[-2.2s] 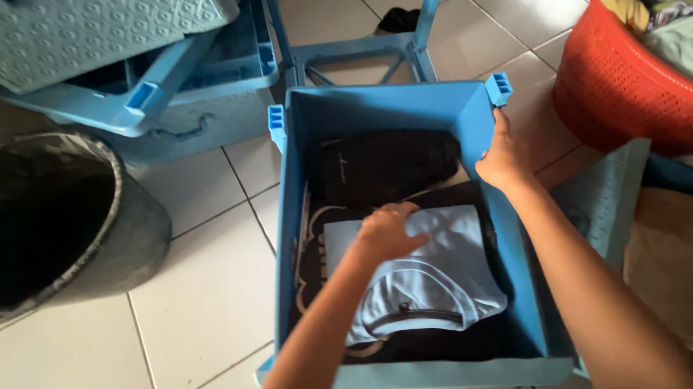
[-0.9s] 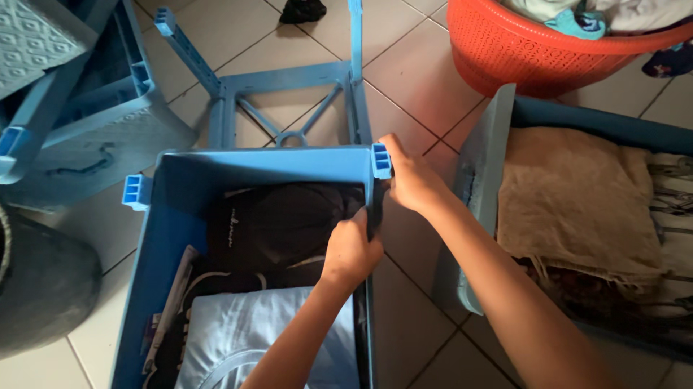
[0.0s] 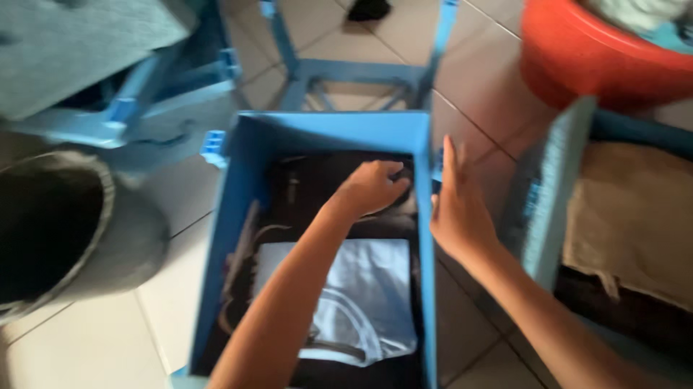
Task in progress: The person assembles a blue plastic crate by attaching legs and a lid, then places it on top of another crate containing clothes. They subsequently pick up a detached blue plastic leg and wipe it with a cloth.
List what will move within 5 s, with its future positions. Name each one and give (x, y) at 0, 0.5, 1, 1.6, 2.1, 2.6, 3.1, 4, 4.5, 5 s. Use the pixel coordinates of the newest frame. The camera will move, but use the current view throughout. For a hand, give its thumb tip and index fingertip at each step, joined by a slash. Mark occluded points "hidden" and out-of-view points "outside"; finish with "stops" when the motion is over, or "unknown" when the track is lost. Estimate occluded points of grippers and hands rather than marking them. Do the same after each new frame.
blue drawer with blue and black shirts: (323, 254) (387, 245) (369, 212) (357, 117) (369, 101) (369, 115) (359, 120) (292, 230) stops
left hand: (406, 181)/(401, 163) (276, 142)/(263, 122) (261, 131)/(264, 117) (269, 140)/(272, 122) (289, 173)/(256, 105) (280, 182)/(265, 147) (311, 240)/(290, 164) unknown
right hand: (435, 196)/(453, 137) outside/(334, 346) (345, 355)/(334, 325) (341, 198)/(341, 170) (378, 190)/(376, 153) (407, 224)/(405, 179) (392, 247)/(393, 162) unknown

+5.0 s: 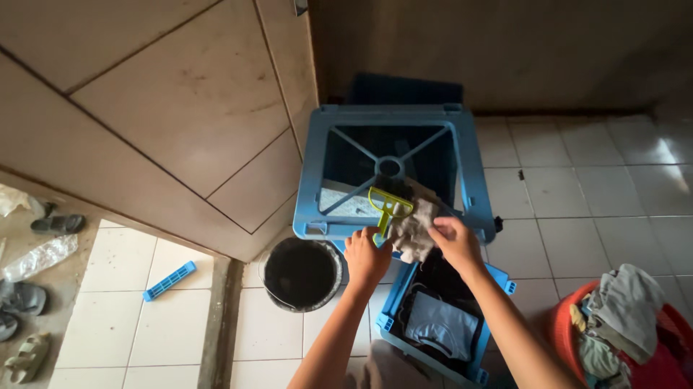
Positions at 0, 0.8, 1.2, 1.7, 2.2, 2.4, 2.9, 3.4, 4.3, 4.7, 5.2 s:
blue cross-braced frame lid: (390, 170) (390, 170) (390, 170) (390, 170) (405, 169) (403, 163) (453, 139) (613, 235) (637, 330) (542, 327) (474, 276)
yellow-green squeegee: (388, 209) (385, 212) (369, 170) (364, 174) (388, 140) (388, 140) (388, 140) (388, 140) (388, 140) hidden hidden
beige cloth rag: (415, 228) (431, 211) (441, 154) (429, 166) hidden hidden hidden hidden hidden hidden hidden
left hand: (389, 242)/(376, 230) (383, 228)/(383, 230) (363, 190)/(365, 193) (362, 168)/(357, 173) (345, 204)/(326, 199) (340, 192)/(328, 193) (343, 175)/(340, 179) (413, 201)/(459, 220) (513, 339)/(546, 361) (411, 301)/(412, 300) (425, 272)/(411, 259)
right hand: (432, 230)/(436, 223) (454, 195)/(453, 201) (459, 170)/(464, 171) (438, 202)/(436, 195) (478, 223)/(513, 203) (478, 214)/(512, 195) (562, 212)/(617, 197) outside outside (623, 366)/(622, 365) (526, 290)/(527, 290)

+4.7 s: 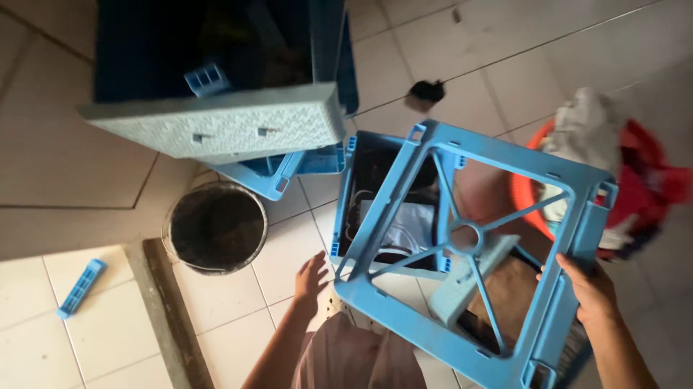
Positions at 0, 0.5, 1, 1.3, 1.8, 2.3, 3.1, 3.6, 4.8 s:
blue cross-braced frame lid: (467, 239) (393, 194) (393, 182) (393, 182) (399, 196) (402, 199) (407, 202) (407, 202) (401, 200)
left hand: (315, 257)/(322, 252) (344, 208)/(326, 197) (349, 199)/(332, 186) (346, 200)/(334, 198) (357, 224)/(352, 217) (361, 226)/(351, 218) (365, 228)/(350, 217) (365, 229)/(345, 218) (391, 245)/(387, 226)
right hand: (558, 256)/(558, 253) (454, 193)/(458, 192) (452, 178)/(455, 176) (449, 179)/(454, 175) (458, 186)/(465, 183) (462, 189)/(468, 184) (387, 188)/(374, 166) (388, 184)/(379, 161) (459, 262)/(472, 246)

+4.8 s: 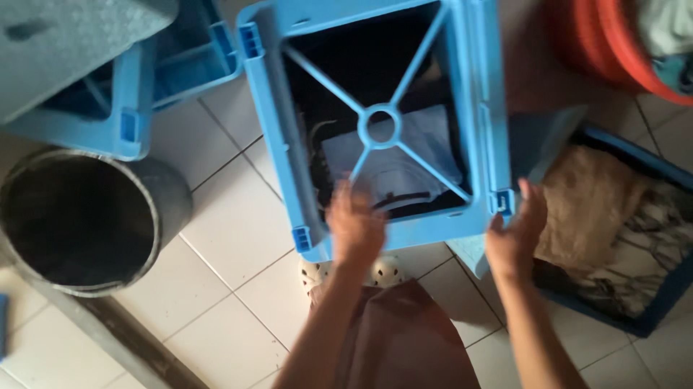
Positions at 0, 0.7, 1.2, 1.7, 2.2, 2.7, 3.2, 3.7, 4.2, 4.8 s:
blue cross-braced frame lid: (380, 126) (334, 114) stops
left hand: (377, 212)/(364, 182) (438, 238)/(448, 201) (442, 238)/(445, 197) (469, 220)/(455, 191) (462, 162)/(422, 136) outside unknown
right hand: (501, 216)/(525, 185) (503, 233)/(516, 193) (488, 226)/(514, 192) (499, 176)/(517, 139) (470, 177)/(481, 145) (553, 360)/(482, 309) unknown

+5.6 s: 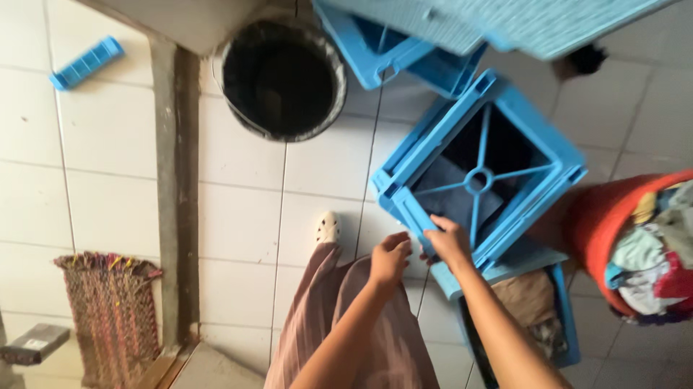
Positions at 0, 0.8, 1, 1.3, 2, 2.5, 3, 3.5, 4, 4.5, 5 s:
blue plastic leg: (413, 218) (405, 204) (406, 203) (401, 196) (388, 203) (388, 208) (380, 216) stops
left hand: (407, 243)/(407, 235) (414, 234)/(414, 224) (417, 232)/(410, 216) (424, 223)/(409, 214) (399, 230)/(401, 225) (404, 234)/(405, 236) (395, 235)/(389, 222) (464, 237)/(476, 197) (473, 17)/(494, 2) outside outside
right hand: (426, 233)/(428, 216) (419, 215)/(424, 202) (418, 206)/(423, 195) (419, 198)/(418, 200) (406, 208)/(408, 213) (410, 206)/(410, 213) (408, 195)/(413, 189) (554, 212)/(516, 199) outside (467, 0)/outside outside

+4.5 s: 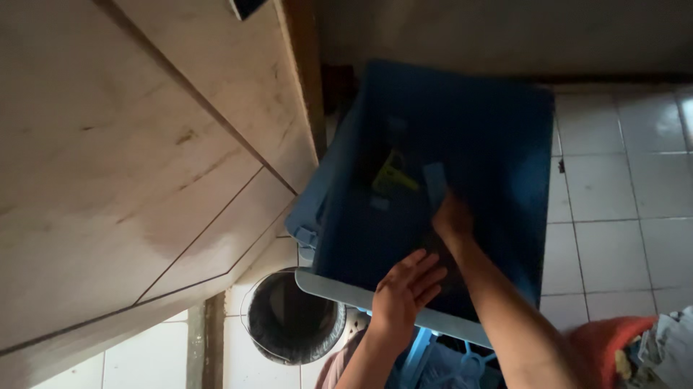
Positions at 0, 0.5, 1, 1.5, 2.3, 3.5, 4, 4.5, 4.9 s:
blue plastic leg: (436, 187) (511, 136) outside outside outside outside outside outside (515, 385)
left hand: (410, 259)/(419, 253) (429, 265)/(440, 252) outside/(561, 382) outside outside outside outside outside outside
right hand: (436, 210)/(448, 190) (476, 157)/(516, 136) outside/(659, 372) outside outside outside/(527, 387) outside/(532, 386) (534, 370)/(530, 382) (528, 383)/outside

